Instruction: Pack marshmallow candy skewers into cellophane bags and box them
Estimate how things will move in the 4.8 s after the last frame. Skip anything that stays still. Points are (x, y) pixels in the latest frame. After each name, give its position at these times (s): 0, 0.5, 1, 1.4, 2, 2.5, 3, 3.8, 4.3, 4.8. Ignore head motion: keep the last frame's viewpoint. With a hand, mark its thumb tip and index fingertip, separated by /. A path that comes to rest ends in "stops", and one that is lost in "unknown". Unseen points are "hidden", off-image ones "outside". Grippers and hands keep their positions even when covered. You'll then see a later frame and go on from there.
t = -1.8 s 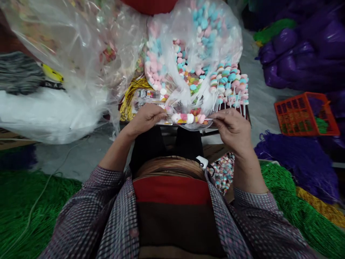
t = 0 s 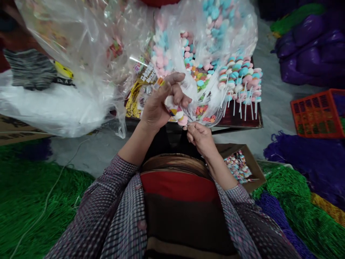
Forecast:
marshmallow candy skewer: (177, 111) (174, 107) (172, 107) (172, 105) (170, 96) (168, 102) (170, 105) (174, 93) (168, 97) (178, 101)
printed cellophane bag: (160, 88) (160, 90) (153, 81) (153, 86) (163, 85) (158, 93) (165, 95) (171, 88) (165, 90) (178, 96)
left hand: (179, 82)/(194, 78) (172, 86)/(181, 73) unknown
right hand: (188, 123)/(183, 129) (188, 124)/(185, 126) (182, 126)/(178, 134) (183, 121)/(182, 124) (182, 121)/(179, 126) (184, 120)/(184, 120) (180, 121)/(179, 124) (184, 116)/(182, 126) (178, 119)/(176, 127) (197, 112)/(189, 104)

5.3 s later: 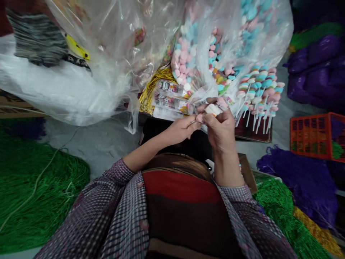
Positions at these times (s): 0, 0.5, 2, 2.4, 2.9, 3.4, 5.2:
marshmallow candy skewer: (215, 109) (177, 85) (174, 74) (187, 80) (191, 82) (205, 99) (196, 85)
printed cellophane bag: (217, 108) (178, 80) (176, 69) (188, 76) (193, 79) (209, 97) (199, 82)
gold twist tie: hidden hidden (176, 93) (178, 97) (177, 96) (187, 111) (187, 103)
left hand: (206, 123)/(197, 127) (171, 96)/(169, 107) (172, 90)/(170, 97) (180, 99)/(178, 103) (181, 94)/(177, 106) (187, 109)/(184, 120) (187, 99)/(190, 89)
right hand: (205, 113)/(205, 106) (185, 89)/(182, 87) (184, 83)/(182, 86) (186, 97)/(186, 99) (186, 102)/(187, 104) (190, 111)/(188, 106) (186, 101)/(189, 109)

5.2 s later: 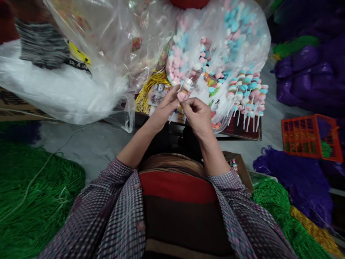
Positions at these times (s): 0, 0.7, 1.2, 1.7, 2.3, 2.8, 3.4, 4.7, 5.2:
marshmallow candy skewer: (188, 86) (184, 101) (195, 142) (235, 163) hidden hidden hidden hidden hidden
printed cellophane bag: (190, 83) (184, 100) (195, 142) (233, 164) hidden hidden hidden hidden hidden
gold twist tie: (181, 103) (193, 97) (196, 121) hidden hidden hidden hidden hidden hidden
printed cellophane bag: hidden hidden hidden (169, 93) (170, 93) (180, 91) (183, 107) (179, 90) (177, 88)
left hand: (180, 98)/(183, 90) (179, 86)/(183, 119) (196, 137)/(202, 141) (182, 99)/(184, 100) (172, 86)/(168, 86) (181, 86)/(175, 91) (193, 114)/(183, 116) (188, 96)/(176, 108) (177, 88)/(171, 100)
right hand: (180, 100)/(183, 109) (193, 98)/(189, 106) (200, 123)/(200, 125) (249, 155)/(250, 157) (232, 142)/(228, 141) (223, 122)/(218, 117) (204, 109)/(203, 120) (234, 90)/(237, 94) (242, 92)/(237, 96)

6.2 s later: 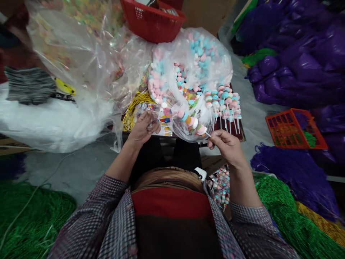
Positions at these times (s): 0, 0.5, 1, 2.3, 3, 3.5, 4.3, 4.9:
printed cellophane bag: (153, 112) (156, 117) (155, 117) (161, 122) (163, 123) (165, 105) (165, 102) (161, 111)
marshmallow candy skewer: (192, 123) (189, 128) (187, 127) (184, 131) (177, 129) (177, 119) (171, 119) (166, 120)
left hand: (153, 107)/(150, 120) (156, 109)/(155, 121) (160, 113)/(156, 122) (164, 124)/(164, 126) (151, 101)/(172, 116) (177, 115)/(178, 118) (178, 108)/(180, 120) (165, 103)/(172, 112)
right hand: (211, 136)/(210, 140) (209, 140)/(210, 143) (211, 140)/(212, 142) (208, 139)/(210, 139) (198, 140)/(197, 145) (191, 139)/(188, 143) (184, 140)/(178, 147) (181, 143)/(175, 146)

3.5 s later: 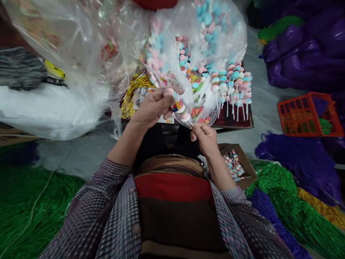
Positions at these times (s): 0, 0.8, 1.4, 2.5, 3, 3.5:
printed cellophane bag: (164, 88) (164, 84) (159, 95) (178, 89) (174, 92) (172, 93)
marshmallow candy skewer: (177, 104) (171, 103) (166, 105) (179, 95) (177, 96) (173, 98)
left hand: (177, 96)/(178, 102) (178, 90)/(181, 104) (163, 84)/(172, 96) (184, 113)/(178, 123) (178, 114)/(175, 119) (192, 110)/(192, 106)
right hand: (193, 125)/(190, 130) (185, 127)/(179, 134) (182, 130)/(176, 133) (188, 124)/(181, 127) (186, 123)/(180, 129) (182, 125)/(176, 134)

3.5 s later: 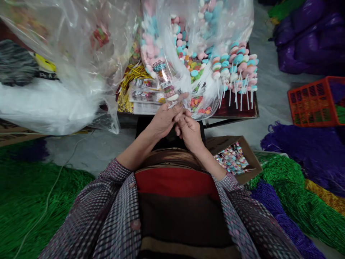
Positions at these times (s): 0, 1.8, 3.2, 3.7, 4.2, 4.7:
printed cellophane bag: (167, 82) (109, 71) (129, 70) (132, 70) (142, 71) (145, 71)
marshmallow candy skewer: (169, 87) (110, 73) (130, 72) (132, 73) (142, 73) (145, 73)
gold twist tie: hidden (141, 73) (136, 91) (143, 93) (142, 97) (146, 97)
left hand: (188, 99)/(190, 95) (120, 87)/(122, 99) (133, 92)/(130, 97) (135, 91)/(133, 98) (144, 96)/(139, 100) (141, 90)/(142, 100)
right hand: (178, 116)/(174, 126) (138, 70)/(142, 76) (135, 88)/(140, 93) (139, 92)/(138, 95) (147, 97)/(141, 100) (146, 96)/(144, 98)

